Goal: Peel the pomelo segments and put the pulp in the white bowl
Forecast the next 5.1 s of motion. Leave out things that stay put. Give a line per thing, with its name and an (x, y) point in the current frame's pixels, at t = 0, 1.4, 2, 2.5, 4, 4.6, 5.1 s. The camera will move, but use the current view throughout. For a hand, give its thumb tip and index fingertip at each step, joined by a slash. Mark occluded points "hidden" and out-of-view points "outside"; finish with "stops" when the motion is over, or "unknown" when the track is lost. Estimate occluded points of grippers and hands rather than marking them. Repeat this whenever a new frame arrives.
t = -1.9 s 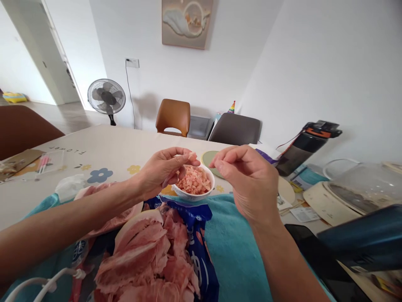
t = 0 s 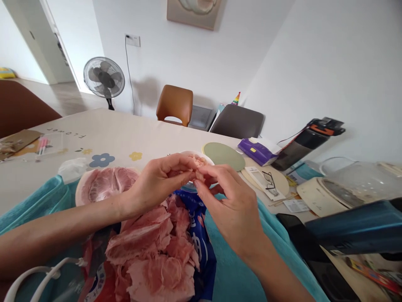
pink pomelo segment: (198, 164) (222, 157) (209, 161) (204, 160) (179, 174) (179, 172) (185, 177)
left hand: (198, 174)/(198, 171) (200, 158)/(200, 158) (193, 150)/(196, 149) (195, 160)/(202, 152) (177, 184)/(188, 163) (181, 176)/(189, 181) (186, 183)/(198, 183)
right hand: (201, 180)/(195, 172) (223, 153)/(224, 152) (212, 159)/(208, 157) (209, 160)/(207, 155) (182, 188)/(190, 176) (191, 184)/(197, 177) (203, 184)/(197, 180)

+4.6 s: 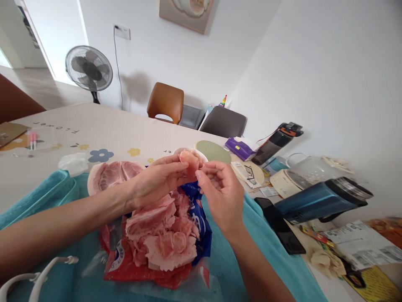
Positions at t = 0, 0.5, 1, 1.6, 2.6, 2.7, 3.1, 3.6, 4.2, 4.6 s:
pink pomelo segment: (190, 162) (194, 166) (194, 165) (193, 174) (193, 165) (193, 164) (195, 165) (199, 169) (194, 180) (196, 179)
left hand: (192, 164)/(200, 167) (196, 169)/(204, 170) (197, 171)/(201, 166) (195, 175)/(202, 170) (192, 164)/(196, 164) (192, 164)/(193, 165) (195, 167)/(195, 164) (197, 167)/(201, 172) (200, 175)/(195, 184) (198, 176)/(197, 183)
right hand: (198, 171)/(202, 165) (208, 170)/(203, 167) (204, 173)/(201, 163) (206, 177)/(200, 175) (198, 174)/(198, 175) (196, 174)/(196, 177) (197, 174)/(196, 178) (202, 182)/(201, 186) (201, 190)/(203, 190) (206, 185)/(210, 189)

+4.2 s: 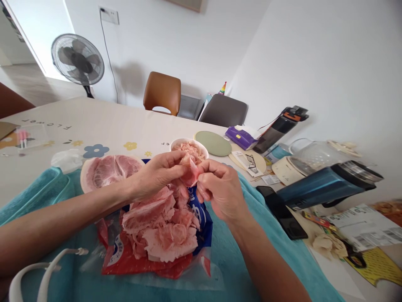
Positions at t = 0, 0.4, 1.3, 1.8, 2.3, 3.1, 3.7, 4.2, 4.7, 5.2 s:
pink pomelo segment: (190, 170) (192, 169) (186, 153) (185, 152) (176, 144) (186, 161) (181, 187) (178, 203) (180, 199) (185, 204)
left hand: (196, 164)/(192, 175) (194, 165)/(193, 173) (182, 149)/(191, 156) (183, 147)/(186, 154) (177, 140)/(179, 147) (189, 169)/(190, 165) (185, 200)/(190, 180) (176, 203)/(182, 197) (186, 193)/(188, 193) (192, 213)/(194, 204)
right hand: (199, 180)/(201, 181) (204, 175)/(208, 179) (173, 183)/(168, 177) (192, 177)/(186, 184) (199, 149)/(198, 151) (185, 169)/(186, 153) (191, 190)/(180, 188) (187, 206)/(184, 203) (185, 205)/(185, 195) (191, 205)/(183, 200)

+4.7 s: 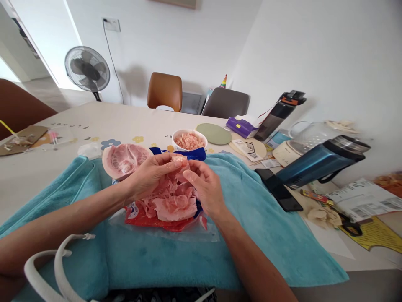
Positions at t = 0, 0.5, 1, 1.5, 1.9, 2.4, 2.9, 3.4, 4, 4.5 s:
pink pomelo segment: (180, 167) (184, 171) (183, 176) (184, 170) (186, 174) (186, 172) (183, 174) (184, 171) (184, 172) (185, 177)
left hand: (184, 161)/(186, 163) (188, 174)/(190, 170) (182, 165)/(187, 160) (184, 167)/(187, 160) (183, 177)/(190, 168) (189, 170)/(192, 170) (188, 167)/(189, 175) (184, 165)/(190, 167) (185, 175)/(190, 165) (188, 180)/(191, 172)
right hand: (184, 170)/(183, 165) (189, 173)/(182, 169) (188, 175)/(186, 173) (193, 167)/(186, 172) (189, 172)/(186, 172) (190, 175)/(189, 178) (186, 181)/(184, 187) (187, 183)/(183, 190) (194, 173)/(188, 167) (197, 176)/(193, 182)

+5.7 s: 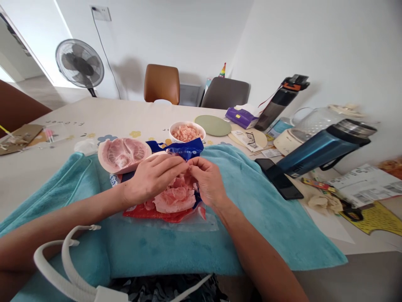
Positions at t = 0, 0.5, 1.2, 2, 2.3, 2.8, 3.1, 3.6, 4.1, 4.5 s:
pink pomelo segment: (186, 168) (182, 158) (179, 161) (179, 162) (178, 156) (186, 113) (192, 112) (195, 116) stops
left hand: (177, 172)/(190, 169) (182, 159)/(189, 157) (181, 167)/(184, 147) (181, 168)/(182, 147) (182, 161)/(183, 144) (191, 120)/(190, 107) (196, 116)/(193, 118) (196, 116)/(192, 119) (196, 114)/(192, 117) (194, 113)/(189, 118)
right hand: (186, 168)/(187, 169) (193, 162)/(190, 160) (185, 166)/(185, 160) (185, 162)/(183, 162) (186, 156)/(187, 155) (191, 112)/(191, 113) (194, 112)/(196, 113) (196, 109)/(195, 113) (202, 105)/(203, 112) (201, 111)/(204, 115)

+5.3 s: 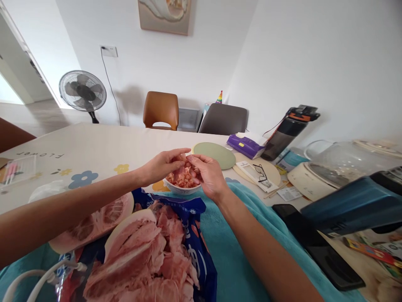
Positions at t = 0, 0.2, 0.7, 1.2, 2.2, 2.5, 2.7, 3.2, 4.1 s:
pink pomelo segment: (188, 159) (190, 161) (192, 160) (190, 160) (189, 163) (196, 163) (196, 164) (196, 163) (193, 160)
left hand: (185, 163)/(192, 151) (188, 163)/(194, 156) (182, 155)/(178, 160) (193, 157)/(192, 161) (183, 156)/(178, 158) (177, 167)/(177, 171) (165, 200)/(171, 212) (157, 263)/(148, 292) (201, 157)/(192, 170)
right hand: (188, 156)/(188, 161) (190, 154)/(192, 161) (194, 152)/(193, 157) (192, 151)/(191, 154) (190, 156)/(190, 159) (195, 153)/(195, 167) (192, 159)/(194, 171) (191, 152)/(191, 163) (197, 152)/(201, 143)

